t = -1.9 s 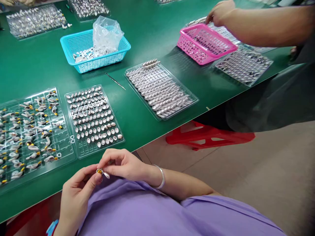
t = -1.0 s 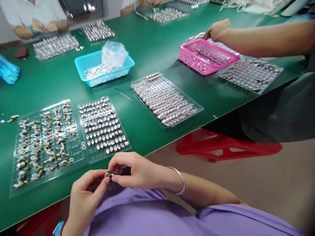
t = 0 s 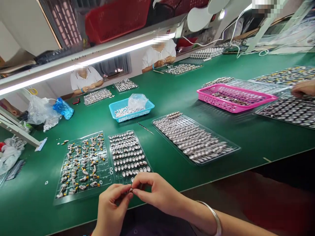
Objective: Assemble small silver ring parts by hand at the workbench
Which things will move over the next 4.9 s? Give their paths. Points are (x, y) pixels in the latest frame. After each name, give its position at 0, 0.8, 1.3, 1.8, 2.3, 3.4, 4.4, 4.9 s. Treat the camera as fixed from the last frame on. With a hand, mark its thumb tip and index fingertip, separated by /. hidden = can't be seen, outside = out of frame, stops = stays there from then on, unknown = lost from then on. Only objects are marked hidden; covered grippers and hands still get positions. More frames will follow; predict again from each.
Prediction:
white earbud shell with yellow flex strip: (131, 190) (125, 186) (127, 182) (130, 179) (132, 180) (132, 180) (134, 189) (134, 192)
left hand: (132, 194)/(135, 190) (127, 191)/(129, 184) (128, 187)/(130, 182) (129, 185)/(130, 180) (131, 185)/(131, 178) (131, 184)/(132, 180) (133, 192)/(136, 208) (135, 194)/(135, 212)
right hand: (135, 192)/(134, 195) (129, 186)/(129, 193) (130, 184)/(130, 189) (133, 186)/(133, 181) (137, 181)/(135, 181) (137, 184)/(135, 183) (139, 193)/(135, 191) (140, 197)/(135, 194)

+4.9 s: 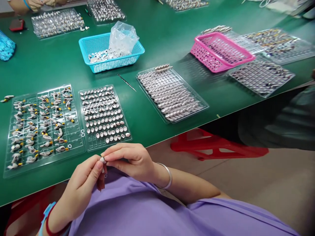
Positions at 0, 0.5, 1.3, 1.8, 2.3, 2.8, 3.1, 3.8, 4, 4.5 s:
white earbud shell with yellow flex strip: (103, 161) (103, 162) (103, 165) (105, 165) (104, 165) (105, 167) (105, 167) (105, 169) (105, 171) (106, 173)
left hand: (104, 163)/(103, 179) (104, 164)/(104, 180) (104, 167)/(102, 185) (105, 167)/(104, 185) (104, 168)/(105, 183) (106, 170)/(104, 189) (106, 169)/(103, 188) (106, 171)/(102, 191) (106, 174)/(103, 194) (108, 176)/(105, 196)
right hand: (109, 165)/(103, 164) (110, 166)/(103, 166) (110, 168)/(106, 170) (112, 167)/(107, 169) (112, 171)/(107, 170) (112, 170)/(107, 174) (111, 168)/(108, 174) (113, 169)/(109, 174) (115, 170)/(109, 178) (114, 172)/(110, 180)

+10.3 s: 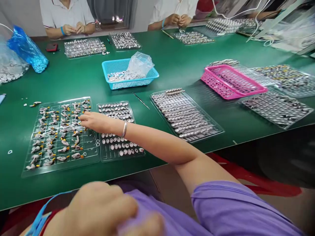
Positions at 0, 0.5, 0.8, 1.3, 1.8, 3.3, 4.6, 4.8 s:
white earbud shell with yellow flex strip: (82, 125) (107, 165) (114, 167) (118, 172) (117, 170) (138, 153) (129, 161) (128, 163)
small oval silver-white earbud cap: (112, 147) (112, 147) (112, 147) (112, 147) (112, 147) (112, 144) (116, 166) (116, 167)
right hand: (87, 126)/(86, 131) (110, 171)/(108, 169) (113, 184)/(114, 171) (118, 171)/(118, 174) (119, 170)/(121, 175) (133, 155)/(133, 156) (126, 164)/(128, 166) (125, 165)/(127, 168)

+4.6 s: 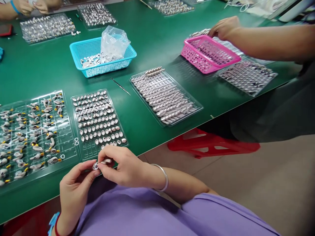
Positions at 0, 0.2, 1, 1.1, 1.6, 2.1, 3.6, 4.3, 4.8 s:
white earbud shell with yellow flex strip: (104, 162) (104, 163) (104, 166) (105, 166) (98, 167) (97, 167) (100, 171) (99, 174) (103, 177)
small oval silver-white earbud cap: (95, 167) (96, 168) (97, 170) (97, 170) (96, 168) (95, 168) (100, 167) (99, 170) (101, 175)
left hand: (98, 171)/(95, 163) (98, 171)/(97, 165) (95, 173)/(97, 167) (94, 174)/(97, 169) (96, 172)/(95, 166) (94, 170)/(96, 164) (99, 169)/(94, 174) (101, 171)/(100, 172) (104, 177)/(103, 175)
right hand: (101, 166)/(103, 168) (101, 167)/(103, 169) (101, 169)/(102, 170) (100, 170)/(100, 168) (99, 169)/(96, 165) (97, 168)/(95, 169) (103, 175)/(100, 166) (101, 179)/(96, 173) (106, 174)/(102, 177)

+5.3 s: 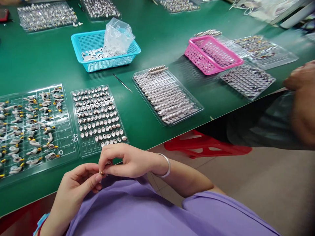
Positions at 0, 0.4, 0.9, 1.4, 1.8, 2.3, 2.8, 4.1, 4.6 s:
white earbud shell with yellow flex strip: (102, 174) (100, 171) (100, 169) (100, 168) (99, 169) (97, 172) (98, 171) (99, 175) (99, 176)
small oval silver-white earbud cap: (101, 173) (99, 171) (97, 169) (98, 168) (98, 167) (96, 170) (97, 170) (98, 173) (98, 174)
left hand: (104, 175)/(103, 171) (104, 177)/(101, 169) (97, 175)/(97, 168) (96, 173)/(96, 166) (97, 176)/(97, 168) (97, 173)/(99, 182) (97, 172)/(100, 188) (97, 177)/(96, 198) (97, 177)/(96, 199)
right hand: (105, 172)/(103, 175) (104, 170)/(103, 170) (103, 176)/(103, 170) (104, 173)/(101, 170) (102, 169)/(99, 171) (103, 175)/(97, 173) (103, 177)/(98, 172) (105, 176)/(97, 176) (105, 176)/(98, 178)

